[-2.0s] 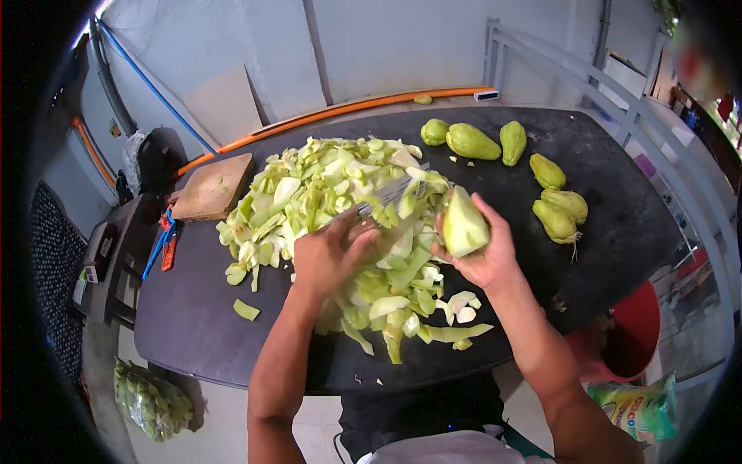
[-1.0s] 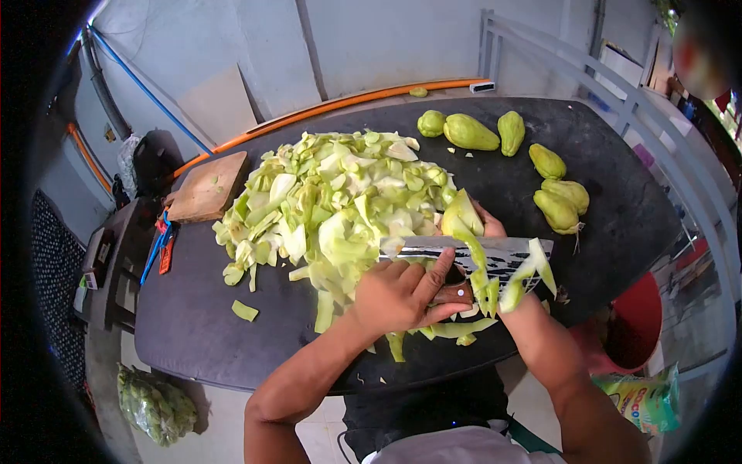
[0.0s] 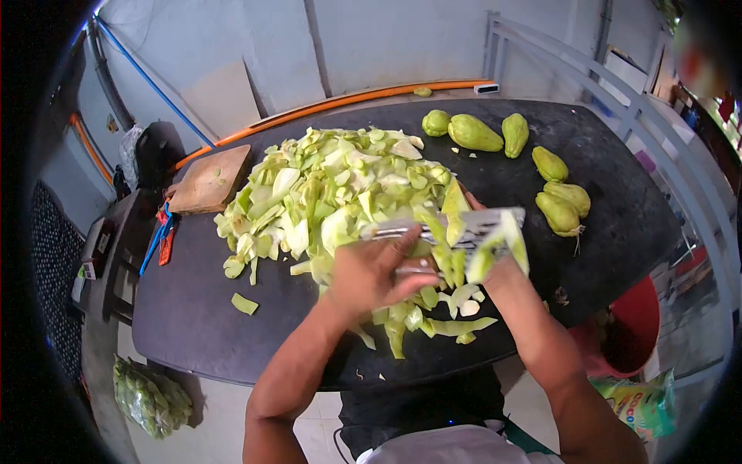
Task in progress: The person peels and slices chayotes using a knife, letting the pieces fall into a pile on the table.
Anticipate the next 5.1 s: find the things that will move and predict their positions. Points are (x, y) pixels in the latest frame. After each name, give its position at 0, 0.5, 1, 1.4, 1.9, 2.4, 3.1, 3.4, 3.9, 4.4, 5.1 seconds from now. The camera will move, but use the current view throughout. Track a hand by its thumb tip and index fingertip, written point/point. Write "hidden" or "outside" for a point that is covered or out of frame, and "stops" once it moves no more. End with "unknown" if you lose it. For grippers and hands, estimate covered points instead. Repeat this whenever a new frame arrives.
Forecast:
cleaver with striped blade and wooden handle: (446, 235) (405, 210) (417, 202) (406, 197) (460, 238) (471, 248) (444, 237) (467, 254) (464, 247) (443, 231) (459, 256)
peeled pale green chayote: (457, 202) (457, 235) (458, 201) (465, 201) (468, 206) (468, 210) (470, 203) (463, 209) (460, 205) (458, 196) (462, 211)
left hand: (429, 284)/(419, 227) (394, 244)/(378, 211) (396, 225)/(388, 218) (388, 223)/(375, 214) (447, 281)/(431, 226) (453, 291)/(450, 233) (430, 281)/(419, 223) (446, 294)/(441, 236) (441, 286)/(433, 229) (424, 272)/(412, 218) (436, 292)/(433, 234)
right hand: (472, 202)/(448, 191) (467, 194)/(441, 198) (437, 214)/(456, 199) (444, 212)/(462, 193) (482, 209)/(463, 197) (487, 202)/(455, 195) (492, 191)/(457, 189) (487, 188)/(442, 186) (485, 186)/(440, 186) (476, 191)/(447, 193) (482, 189)/(441, 195)

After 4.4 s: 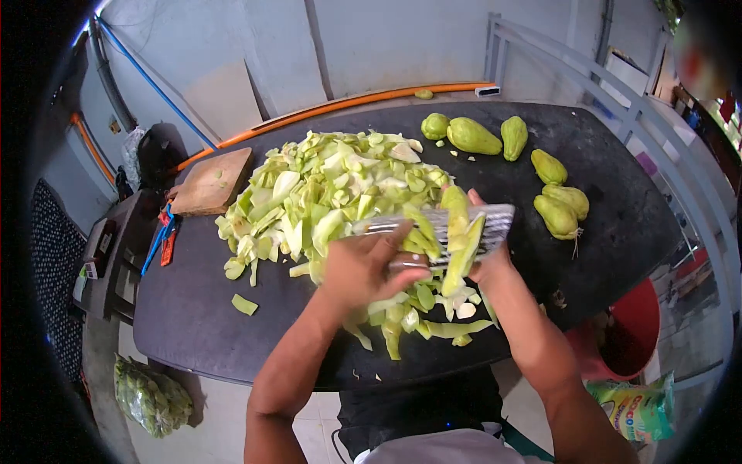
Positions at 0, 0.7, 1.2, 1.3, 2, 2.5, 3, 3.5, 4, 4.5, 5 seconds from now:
cleaver with striped blade and wooden handle: (438, 234) (454, 259) (433, 240) (432, 243) (397, 204) (454, 241) (449, 238) (451, 249) (426, 240) (429, 237) (424, 226)
peeled pale green chayote: (454, 200) (459, 214) (458, 206) (456, 205) (457, 221) (465, 208) (468, 208) (460, 210) (459, 204) (455, 200) (468, 195)
left hand: (419, 274)/(408, 221) (432, 294)/(428, 237) (420, 284)/(411, 227) (419, 286)/(410, 227) (379, 238)/(363, 209) (438, 286)/(424, 230) (430, 281)/(415, 223) (432, 292)/(424, 233) (412, 282)/(401, 224) (410, 269)/(398, 219) (408, 267)/(391, 222)
right hand: (472, 194)/(444, 196) (478, 192)/(437, 198) (474, 190)/(443, 193) (474, 190)/(438, 198) (474, 189)/(444, 193) (487, 212)/(458, 208) (490, 210)/(461, 204) (483, 202)/(451, 198) (480, 195)/(449, 195) (474, 195)/(453, 195) (486, 191)/(458, 186)

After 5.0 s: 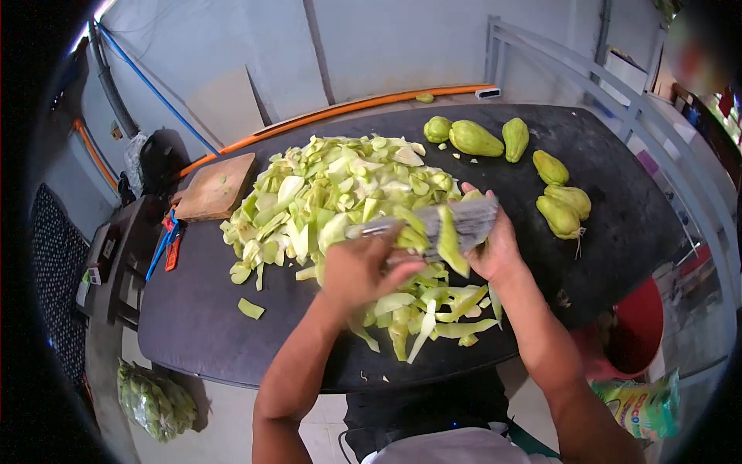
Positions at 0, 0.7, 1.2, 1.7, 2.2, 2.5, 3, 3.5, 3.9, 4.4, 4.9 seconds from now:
cleaver with striped blade and wooden handle: (429, 229) (430, 236) (408, 213) (393, 157) (455, 204) (458, 203) (452, 207) (448, 207) (455, 211) (450, 212) (388, 184)
peeled pale green chayote: (472, 197) (464, 202) (460, 233) (479, 190) (485, 196) (482, 197) (484, 207) (473, 217) (476, 219) (469, 216) (452, 210)
left hand: (414, 268)/(396, 225) (423, 280)/(407, 226) (397, 250)/(378, 214) (391, 206)/(385, 221) (440, 257)/(434, 256) (443, 261)/(435, 256) (442, 259)/(434, 265) (447, 252)/(444, 268) (456, 255)/(451, 267) (459, 250)/(453, 263) (391, 212)/(386, 227)
right hand: (489, 193)/(461, 188) (482, 194)/(454, 185) (478, 193)/(447, 200) (498, 155)/(475, 157) (515, 155)/(481, 164) (518, 155)/(480, 167) (483, 170)/(466, 179) (472, 173)/(457, 173) (473, 166)/(459, 171) (479, 154)/(459, 177) (446, 207)/(462, 165)

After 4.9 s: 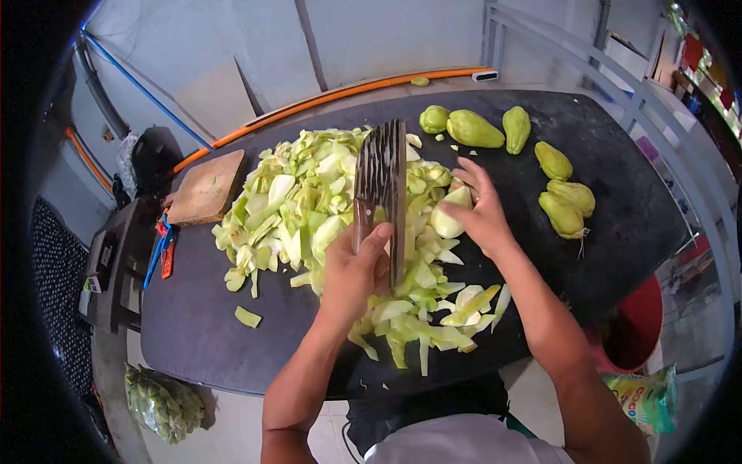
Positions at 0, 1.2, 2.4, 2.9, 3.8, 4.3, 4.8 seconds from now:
cleaver with striped blade and wooden handle: (380, 191) (400, 208) (429, 218) (448, 215) (395, 194) (423, 217) (426, 217)
peeled pale green chayote: (451, 212) (470, 195) (465, 221) (458, 249) (465, 212) stops
left hand: (384, 224)/(380, 238) (393, 237)/(404, 252) (418, 254)/(427, 269) (445, 265)/(443, 278) (394, 238)/(395, 248) (413, 251)/(417, 267) (415, 254)/(419, 270)
right hand: (444, 209)/(461, 163) (473, 180)/(463, 164) (486, 161)/(447, 174) (462, 178)/(437, 180) (490, 161)/(452, 175) (495, 159)/(454, 168) (483, 165)/(451, 173)

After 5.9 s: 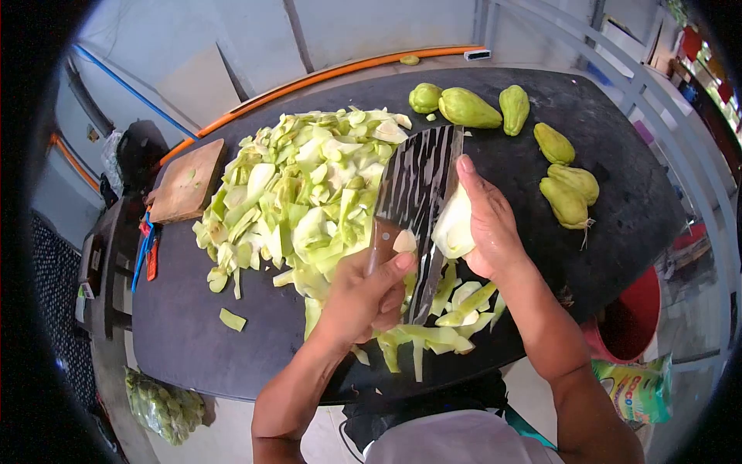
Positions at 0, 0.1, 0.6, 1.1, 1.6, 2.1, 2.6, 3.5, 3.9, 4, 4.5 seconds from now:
cleaver with striped blade and wooden handle: (415, 206) (415, 205) (415, 206) (419, 200) (498, 247) (504, 252) (504, 246) (435, 187) (436, 194) (420, 182) (335, 156)
peeled pale green chayote: (454, 224) (452, 223) (444, 236) (449, 230) (475, 214) (479, 217) (478, 219) (437, 199) (436, 201) (444, 207) (524, 195)
peeled chayote piece: hidden hidden hidden hidden hidden hidden hidden hidden hidden (409, 186) (468, 228)
left hand: (406, 252)/(413, 270) (406, 251)/(413, 268) (412, 252)/(415, 268) (413, 253)/(406, 268) (441, 314)/(441, 263) (445, 315)/(444, 266) (453, 305)/(445, 257) (406, 265)/(396, 218) (402, 268)/(391, 224) (393, 261)/(378, 219) (341, 235)/(333, 203)
right hand: (468, 159)/(440, 169) (464, 161)/(438, 170) (450, 173)/(427, 180) (468, 163)/(429, 171) (545, 181)/(497, 195) (548, 179)/(499, 201) (540, 182)/(500, 208) (470, 177)/(430, 165) (440, 235)/(421, 164) (447, 238)/(418, 165) (539, 191)/(502, 157)

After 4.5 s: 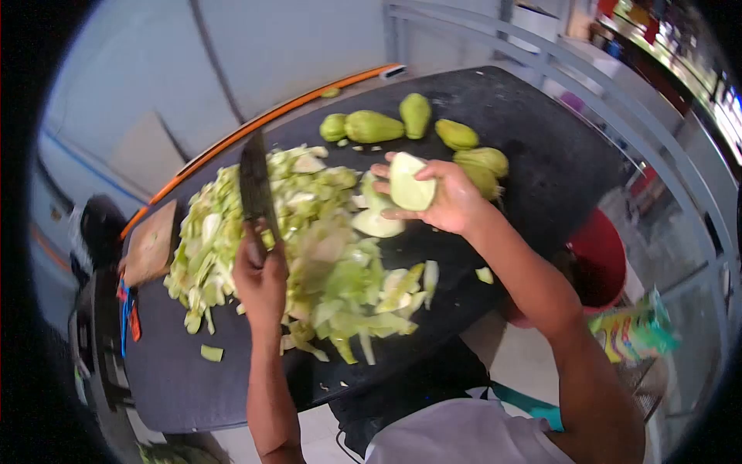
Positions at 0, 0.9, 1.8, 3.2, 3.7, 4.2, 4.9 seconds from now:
cleaver with striped blade and wooden handle: (257, 191) (244, 202) (250, 198) (328, 221) (336, 220) (274, 200) (324, 220)
peeled chayote piece: (378, 222) (378, 222) (367, 208) (375, 196) (370, 200) (366, 203) (370, 198)
left hand: (274, 251)/(264, 228) (265, 248)/(258, 231) (272, 248)/(264, 234) (325, 255)/(340, 270) (342, 258)/(346, 275) (296, 250)/(288, 267) (328, 257)/(324, 279)
right hand: (420, 175)/(387, 158) (443, 194)/(438, 170) (368, 210)/(369, 197) (385, 148)/(371, 167) (358, 183)/(328, 195) (380, 160)/(345, 175) (385, 148)/(346, 172)

